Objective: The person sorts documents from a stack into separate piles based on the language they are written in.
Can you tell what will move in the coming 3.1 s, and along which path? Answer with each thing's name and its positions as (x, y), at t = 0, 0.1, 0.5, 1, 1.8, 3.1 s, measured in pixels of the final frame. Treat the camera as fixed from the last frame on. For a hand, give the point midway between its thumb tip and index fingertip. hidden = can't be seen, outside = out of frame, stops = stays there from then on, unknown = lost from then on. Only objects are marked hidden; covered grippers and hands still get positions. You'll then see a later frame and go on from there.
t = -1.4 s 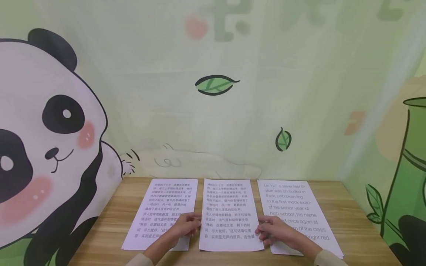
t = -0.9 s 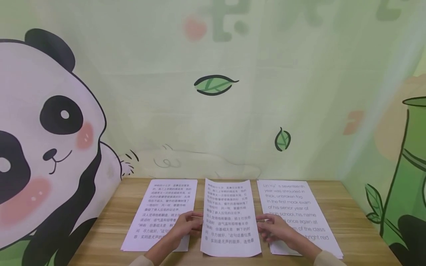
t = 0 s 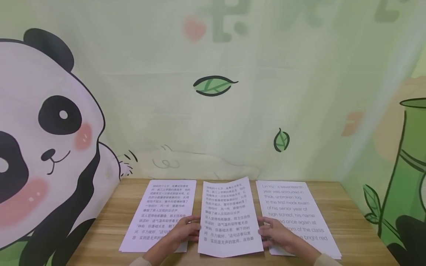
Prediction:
white sheet with Chinese text: (230, 216) (230, 216) (223, 214) (208, 211) (182, 211) hidden
left hand: (199, 215) (199, 216) (192, 213) (180, 210) (156, 208) unknown
right hand: (253, 217) (252, 217) (248, 216) (233, 216) (208, 214) unknown

